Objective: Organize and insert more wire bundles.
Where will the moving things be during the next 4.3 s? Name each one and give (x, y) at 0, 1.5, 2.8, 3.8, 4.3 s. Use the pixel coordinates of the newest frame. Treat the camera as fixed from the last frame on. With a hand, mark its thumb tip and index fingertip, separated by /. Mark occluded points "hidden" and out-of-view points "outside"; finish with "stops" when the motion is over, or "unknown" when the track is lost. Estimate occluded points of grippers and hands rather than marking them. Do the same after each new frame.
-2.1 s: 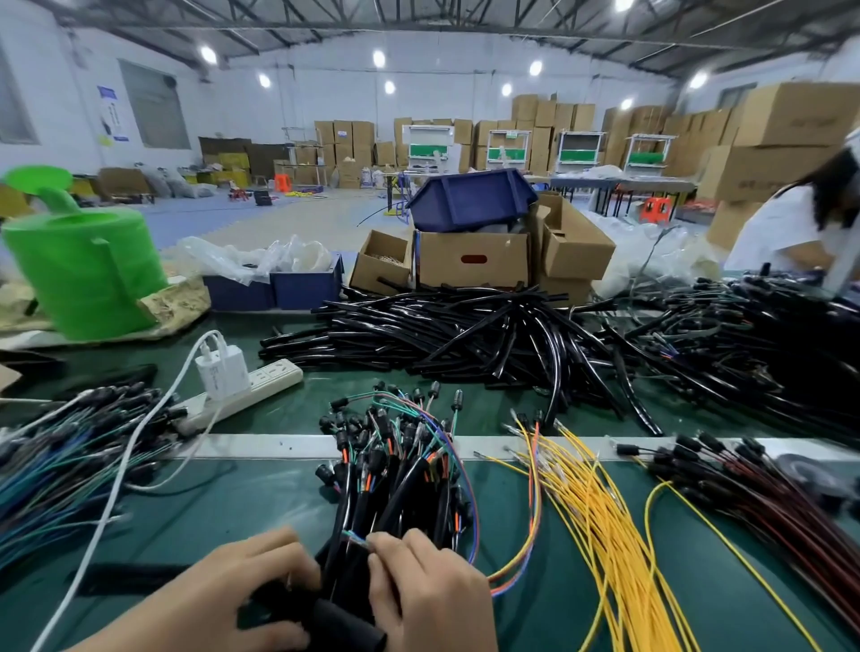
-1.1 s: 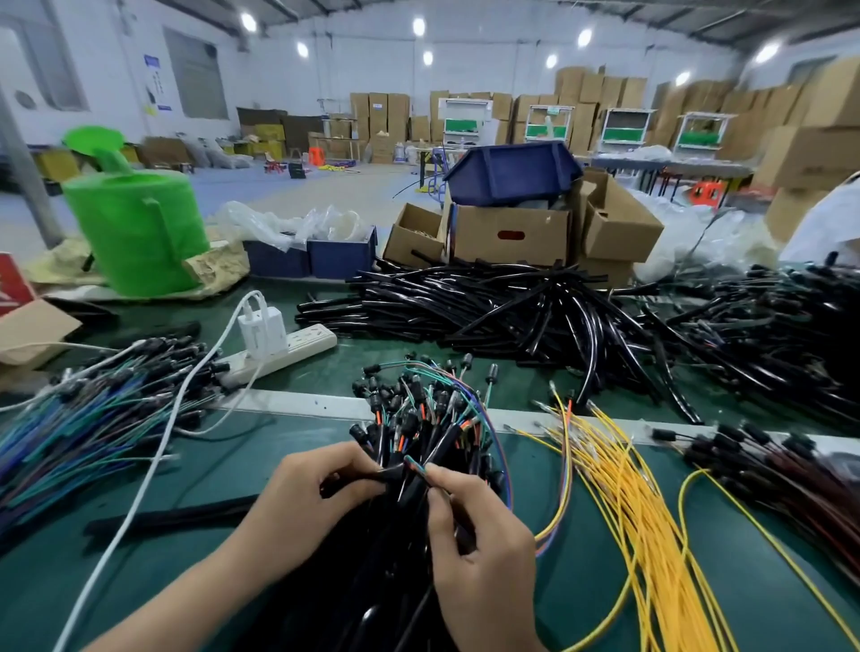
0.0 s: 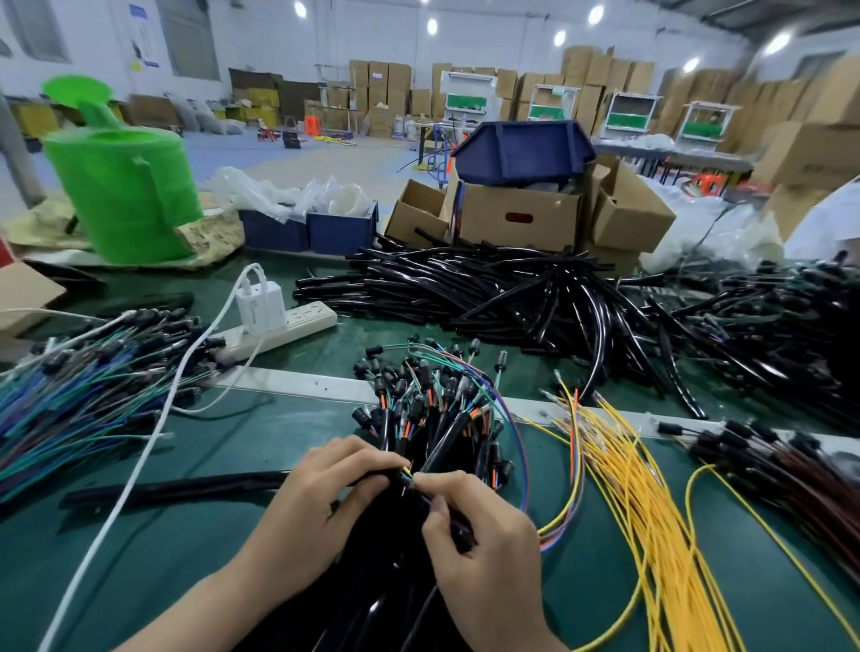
black plastic sleeve: (235, 485) (241, 481) (212, 556) (26, 573) outside
multicolored wire bundle: (548, 532) (556, 521) (546, 525) (389, 325) (386, 349)
left hand: (391, 476)/(411, 460) (401, 487)/(420, 464) (423, 560)/(430, 557) (355, 345)/(358, 369) (323, 374)/(274, 435)
right hand: (429, 497)/(410, 481) (418, 489)/(412, 491) (427, 507)/(433, 475) (358, 300)/(392, 314) (341, 337)/(356, 309)

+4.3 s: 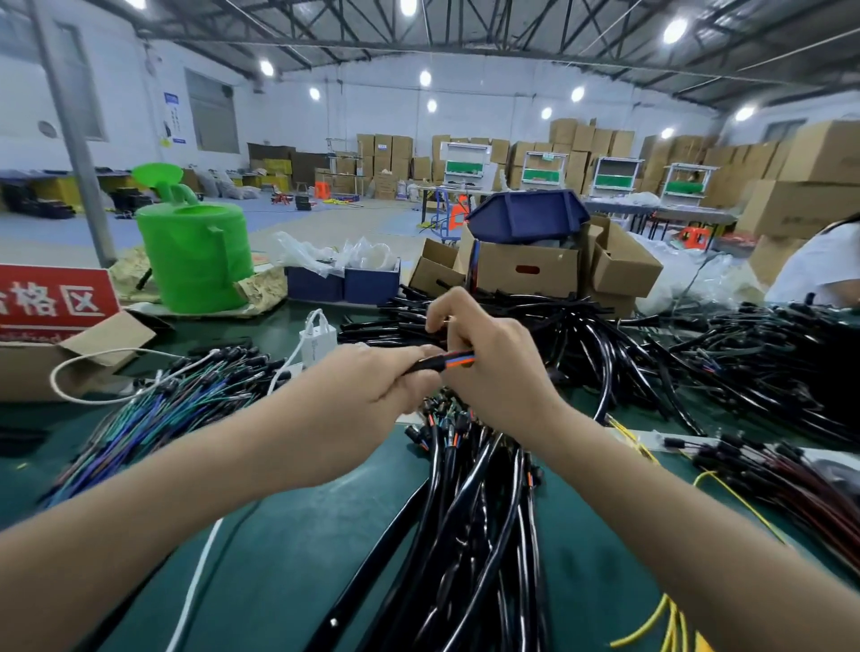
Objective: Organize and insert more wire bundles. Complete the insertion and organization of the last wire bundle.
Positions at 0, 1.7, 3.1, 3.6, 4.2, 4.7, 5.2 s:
black plastic sleeve: (168, 558) hidden (185, 577) (234, 603) (223, 631) (418, 544) (457, 569)
multicolored wire bundle: (460, 359) (563, 442) (504, 570) (487, 596) (470, 570) (418, 544) (457, 569)
left hand: (435, 367)/(409, 403) (442, 493)/(407, 525) (421, 553)/(458, 521) (453, 580)/(485, 542) (466, 579)/(482, 571) (257, 621)/(289, 593) outside/(363, 602)
right hand: (428, 351)/(438, 331) (433, 496)/(437, 465) (527, 560)/(504, 544) (506, 588)/(488, 588) (497, 606)/(459, 539) (546, 434)/(536, 408) (496, 470)/(446, 442)

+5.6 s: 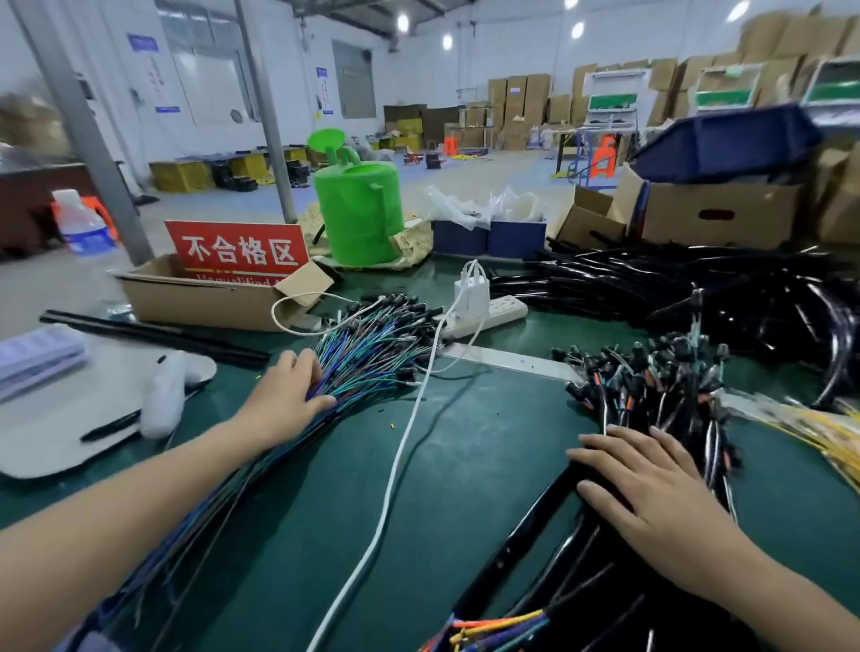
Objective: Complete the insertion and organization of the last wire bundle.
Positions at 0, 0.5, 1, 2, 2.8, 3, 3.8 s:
blue, green and brown wire bundle: hidden (314, 370) (280, 186) (592, 413) (687, 420) (675, 426) (673, 423)
yellow wire: hidden hidden hidden hidden outside outside (684, 413)
left hand: (334, 399)/(313, 383) (320, 360)/(317, 367) (204, 159)/(228, 182) (494, 487)/(514, 484) (685, 475)/(704, 496) (665, 473)/(692, 493) (664, 481)/(687, 490)
right hand: (587, 477)/(556, 441) (575, 471)/(555, 442) (511, 459)/(508, 434) (747, 270)/(760, 276) outside outside (806, 396)/(794, 387)

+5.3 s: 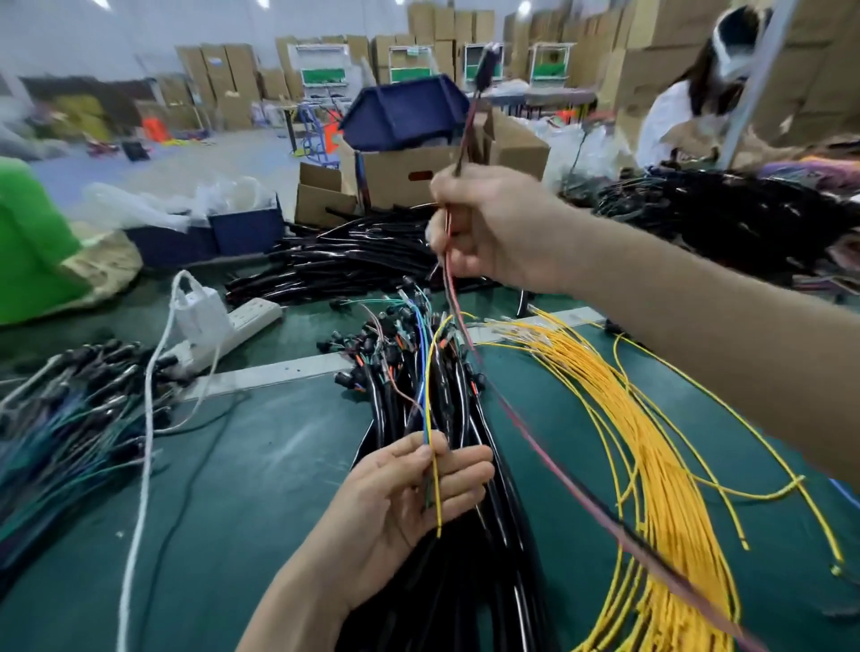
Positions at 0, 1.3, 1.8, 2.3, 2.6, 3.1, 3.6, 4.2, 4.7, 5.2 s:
blue, green and brown wire bundle: (426, 390) (432, 399) (433, 395) (424, 390) (424, 409) (428, 405) (418, 398) (421, 401) (411, 414) (425, 419)
yellow wire: (429, 383) (442, 382) (441, 383) (433, 384) (430, 416) (434, 405) (425, 399) (429, 401) (374, 432) (398, 422)
red and black wire pair: (490, 390) (447, 376) (448, 377) (437, 378) hidden hidden hidden hidden hidden (469, 342)
orange and blue wire pair: hidden (836, 436) outside (465, 250) (435, 375) (461, 369) (456, 354) (446, 383) (482, 370) (504, 371)
left hand: (441, 452)/(460, 452) (459, 470)/(460, 460) (438, 464)/(458, 459) (438, 456)/(452, 458) (439, 454)/(460, 455) (436, 449)/(474, 441) (431, 447)/(446, 461) (435, 448)/(443, 463) (352, 432)/(369, 436) (348, 422)/(367, 399)
right hand: (450, 201)/(460, 216) (753, 362)/(807, 359) (834, 273)/(845, 312) (449, 259)/(443, 275) (411, 343)/(417, 358) (466, 344)/(451, 338) (464, 317)/(447, 313) (412, 305)/(423, 248) (380, 433)/(375, 424) (419, 425)/(406, 413)

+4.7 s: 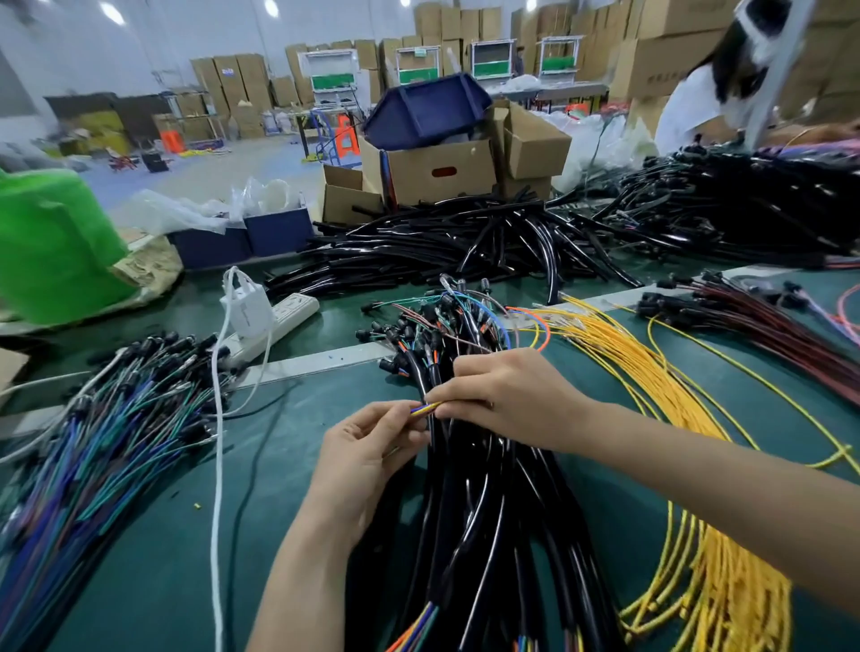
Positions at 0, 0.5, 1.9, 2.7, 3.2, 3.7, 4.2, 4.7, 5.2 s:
blue, green and brown wire bundle: (464, 390) (480, 393) (558, 334) (512, 282) (532, 335) (527, 348) (537, 354) (545, 362) (555, 363)
yellow wire: (430, 407) (454, 397) (588, 302) (571, 303) (561, 303) (552, 314) (557, 331) (558, 343) (563, 345)
red and black wire pair: hidden (518, 321) (561, 281) hidden hidden hidden hidden hidden hidden
orange and blue wire pair: (531, 347) (554, 346) (588, 307) (575, 321) (553, 310) (547, 321) (553, 332) (554, 344) (560, 346)
black plastic sleeve: hidden hidden hidden (553, 244) (518, 295) (462, 376) (361, 525) (365, 500) (354, 474)
left hand: (409, 408)/(425, 411) (409, 396)/(425, 375) (573, 312)/(565, 307) (547, 281)/(549, 277) unknown
right hand: (436, 408)/(430, 401) (473, 399)/(459, 390) (565, 352)/(558, 345) (546, 357)/(569, 352) (553, 364)/(544, 359) (541, 373)/(534, 371) (543, 386)/(521, 383) (525, 398)/(518, 397) (530, 408)/(522, 407)

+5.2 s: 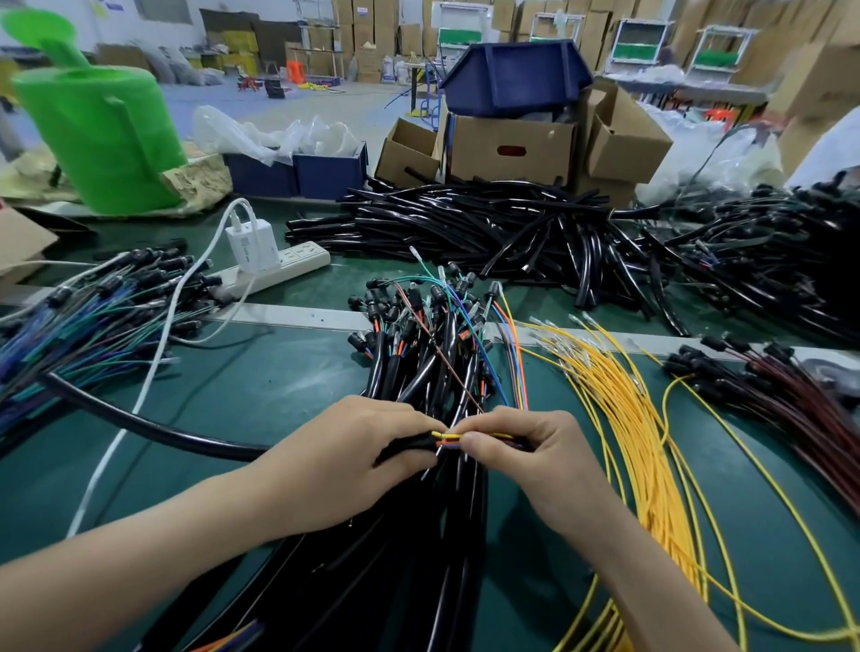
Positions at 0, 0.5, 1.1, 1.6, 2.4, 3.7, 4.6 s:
blue, green and brown wire bundle: (504, 401) (524, 402) (530, 406) (534, 402) (500, 392) (505, 377) (386, 175)
yellow wire: (520, 383) (494, 446) (469, 453) (458, 448) (456, 450) (508, 412) (403, 182)
orange and blue wire pair: (516, 383) (531, 385) (536, 386) (540, 382) (521, 372) (506, 348) (377, 170)
black plastic sleeve: (228, 450) (187, 487) (159, 483) (131, 450) (248, 430) (343, 466) (14, 347)
left hand: (440, 455)/(460, 435) (440, 437)/(443, 453) (426, 439)/(436, 459) (429, 437)/(434, 476) (443, 464)/(432, 465) (503, 416)/(473, 467) (293, 158)/(264, 238)
right hand: (457, 442)/(445, 438) (451, 451)/(448, 456) (440, 460)/(436, 462) (441, 458)/(427, 452) (449, 464)/(446, 458) (518, 355)/(475, 396) (416, 155)/(405, 219)

